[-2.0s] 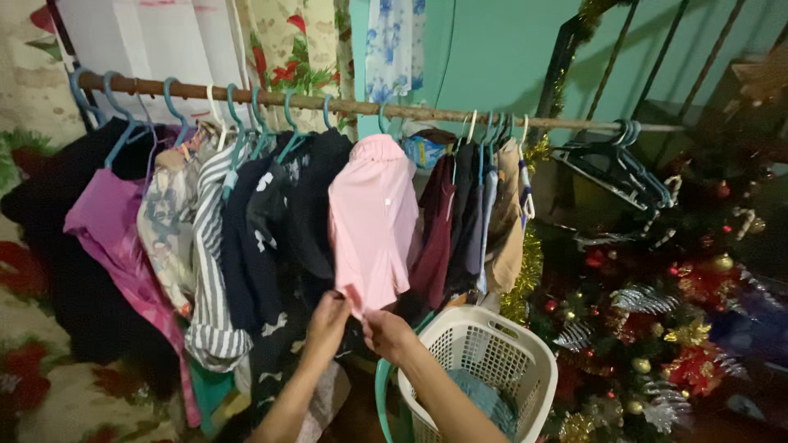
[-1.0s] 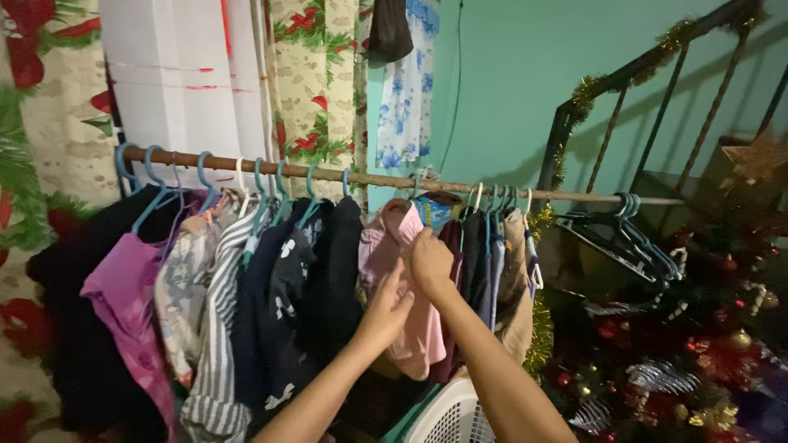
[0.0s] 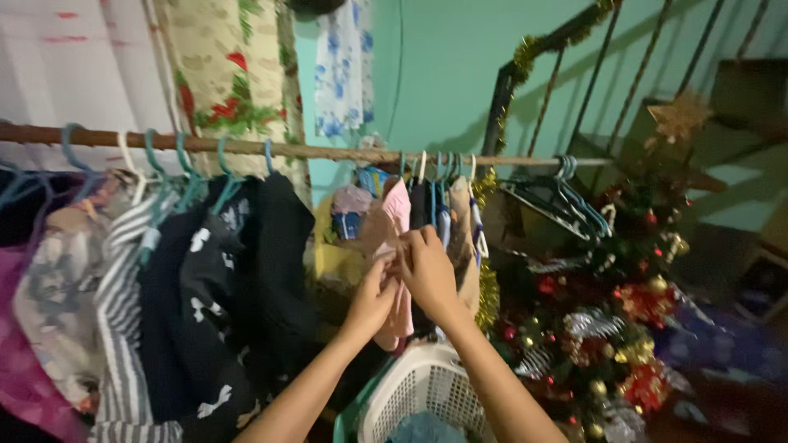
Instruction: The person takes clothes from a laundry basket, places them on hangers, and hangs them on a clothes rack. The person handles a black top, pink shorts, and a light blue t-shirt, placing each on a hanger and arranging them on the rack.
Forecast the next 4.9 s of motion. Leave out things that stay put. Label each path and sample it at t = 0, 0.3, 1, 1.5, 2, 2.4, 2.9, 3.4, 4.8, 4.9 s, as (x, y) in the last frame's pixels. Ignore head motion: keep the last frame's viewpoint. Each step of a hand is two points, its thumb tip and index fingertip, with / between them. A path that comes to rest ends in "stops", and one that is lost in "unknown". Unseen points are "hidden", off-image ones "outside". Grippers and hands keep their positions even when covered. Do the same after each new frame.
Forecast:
light blue t-shirt: (425, 431) (425, 431) (425, 431) outside outside (458, 407) (463, 383) (466, 391) (491, 377) (491, 374)
left hand: (398, 278)/(398, 254) (428, 311)/(428, 296) (425, 440)/(427, 428) outside outside/(432, 441) (454, 406)/(444, 391) (432, 343)/(436, 342) (474, 291)/(480, 298) (496, 267)/(502, 273) (496, 284)/(490, 276)
right hand: (401, 249)/(405, 239) (431, 293)/(433, 291) outside outside outside (452, 371)/(456, 371) (501, 300)/(501, 303) (491, 310)/(506, 302) (510, 303)/(505, 304) (518, 291)/(506, 294)

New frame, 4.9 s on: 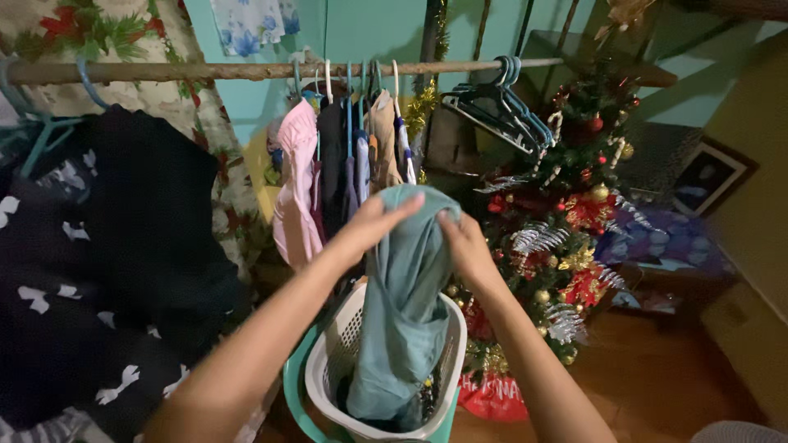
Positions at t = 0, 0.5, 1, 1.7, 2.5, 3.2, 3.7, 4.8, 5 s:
light blue t-shirt: (401, 305) (427, 282) (398, 284) (396, 321) (412, 295) (371, 307) (397, 309) (389, 293) (387, 306)
left hand: (415, 208)/(414, 200) (398, 334)/(401, 327) (378, 235)/(390, 227) (398, 261)/(400, 245) (383, 302)/(377, 296) (351, 235)/(383, 237) (400, 210)/(422, 219) (315, 321)/(330, 322) (326, 332)/(321, 343)
right hand: (439, 214)/(428, 217) (460, 156)/(450, 165) (432, 306)/(438, 287) (420, 243)/(416, 246) (457, 187)/(453, 191) (390, 336)/(391, 338) (386, 302)/(384, 296) (453, 194)/(443, 200) (427, 206)/(421, 212)

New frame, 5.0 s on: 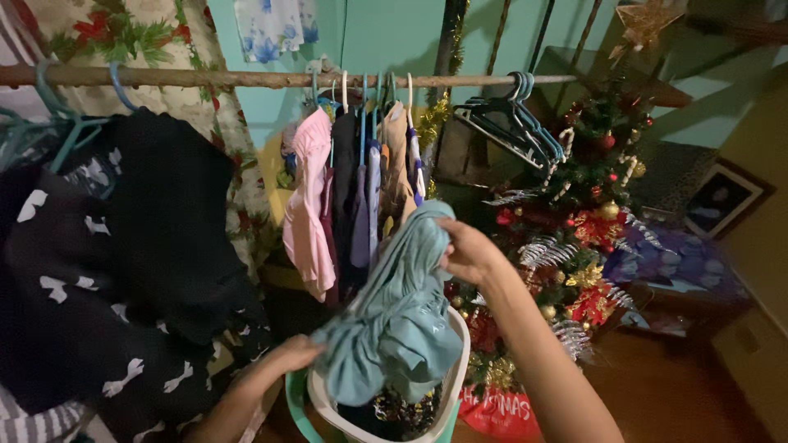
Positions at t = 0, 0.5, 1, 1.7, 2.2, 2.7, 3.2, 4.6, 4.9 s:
light blue t-shirt: (394, 317) (409, 316) (416, 306) (391, 309) (394, 314) (414, 320) (422, 281) (396, 328) (396, 324)
left hand: (332, 339)/(325, 350) (403, 307)/(385, 289) (397, 319)/(382, 300) (401, 183)/(398, 190) (400, 194)/(397, 200) (403, 234)/(390, 216) (366, 305)/(373, 286) (392, 263)/(378, 249) (389, 239)/(383, 229)
right hand: (440, 220)/(433, 226) (422, 224)/(417, 229) (427, 206)/(423, 211) (424, 269)/(432, 259) (423, 286)/(420, 285) (437, 177)/(418, 188) (461, 130)/(452, 135) (441, 216)/(419, 229) (453, 217)/(431, 224)

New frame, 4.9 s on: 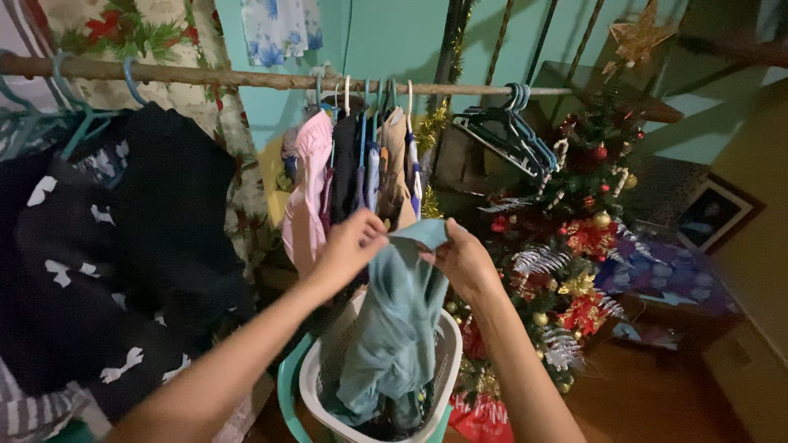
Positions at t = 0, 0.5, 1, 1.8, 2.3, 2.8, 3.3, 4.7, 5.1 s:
light blue t-shirt: (394, 322) (382, 337) (389, 316) (400, 306) (448, 257) (453, 242) (459, 246) (420, 310) (403, 319)
black plastic hanger: hidden hidden hidden hidden (511, 132) (504, 133) (504, 135) (452, 177) (464, 170)
left hand: (388, 240)/(382, 230) (398, 203)/(401, 201) (331, 218)/(347, 215) (421, 203)/(420, 190) (464, 181)/(461, 171) (466, 173)/(462, 164) (467, 179)/(466, 167) (414, 227)/(424, 220) (396, 221)/(416, 208)
right hand: (450, 219)/(429, 226) (399, 248)/(408, 240) (463, 236)/(456, 243) (430, 221)/(432, 224) (512, 163)/(519, 160) (532, 167)/(535, 159) (528, 166)/(533, 157) (432, 237)/(451, 217) (476, 233)/(485, 215)

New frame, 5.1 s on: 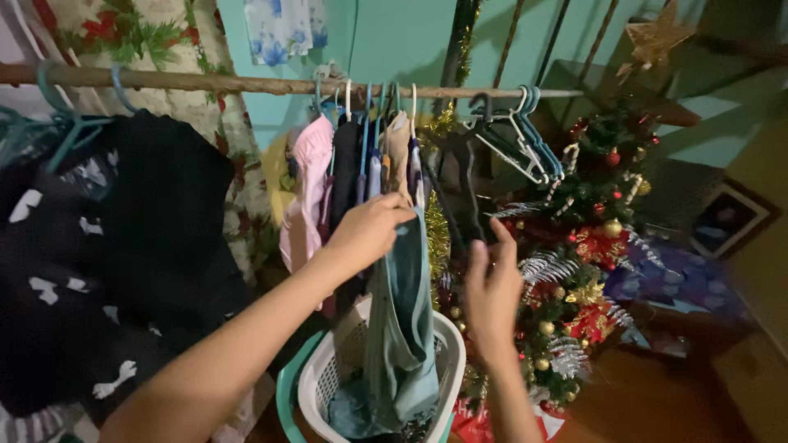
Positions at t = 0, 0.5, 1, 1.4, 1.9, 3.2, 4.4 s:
light blue t-shirt: (396, 332) (369, 323) (372, 330) (388, 342) (383, 350) (367, 340) (283, 298)
black plastic hanger: (462, 178) (501, 159) (459, 217) (423, 230) (416, 230) (451, 222) (275, 129)
left hand: (391, 230)/(412, 217) (352, 214)/(372, 196) (364, 219)/(382, 200) (409, 202)/(422, 188) (409, 208)/(411, 204) (386, 227)/(387, 221) (226, 167)/(224, 162)
right hand: (473, 246)/(483, 226) (623, 256)/(607, 233) (583, 302)/(570, 277) (492, 290)/(489, 272) (479, 290)/(482, 277) (492, 241)/(511, 242) (363, 324)/(376, 320)

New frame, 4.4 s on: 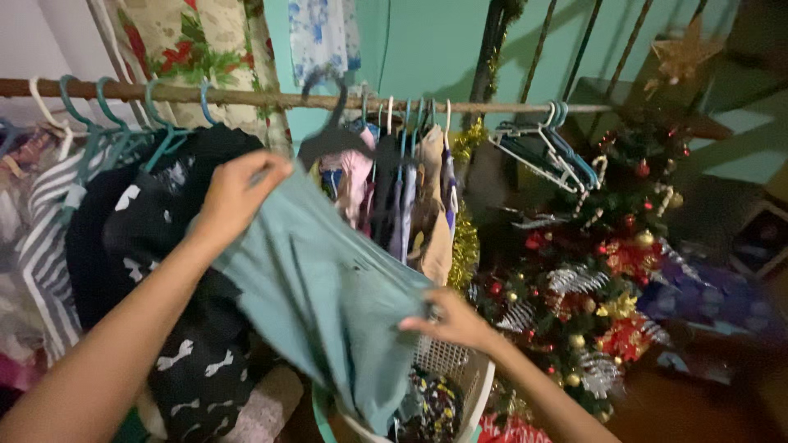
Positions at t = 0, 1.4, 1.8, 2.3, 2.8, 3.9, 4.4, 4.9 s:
light blue t-shirt: (332, 295) (370, 331) (380, 324) (388, 325) (409, 313) (418, 301) (413, 295) (404, 287)
black plastic hanger: (330, 141) (370, 223) (392, 216) (405, 216) (454, 202) (456, 182) (457, 182) (472, 174)
left hand: (289, 174)/(285, 170) (324, 244)/(319, 237) (312, 217)/(311, 219) (320, 226)/(320, 222) (302, 258)/(294, 248) (329, 298)/(339, 306) (295, 288)/(295, 280) (248, 309)/(240, 316)
right hand: (404, 323)/(415, 321) (408, 214)/(426, 216) (411, 217)/(423, 216) (431, 215)/(439, 217) (475, 202)/(476, 203) (473, 179)/(470, 186) (475, 183)/(474, 183) (497, 171)/(491, 177)

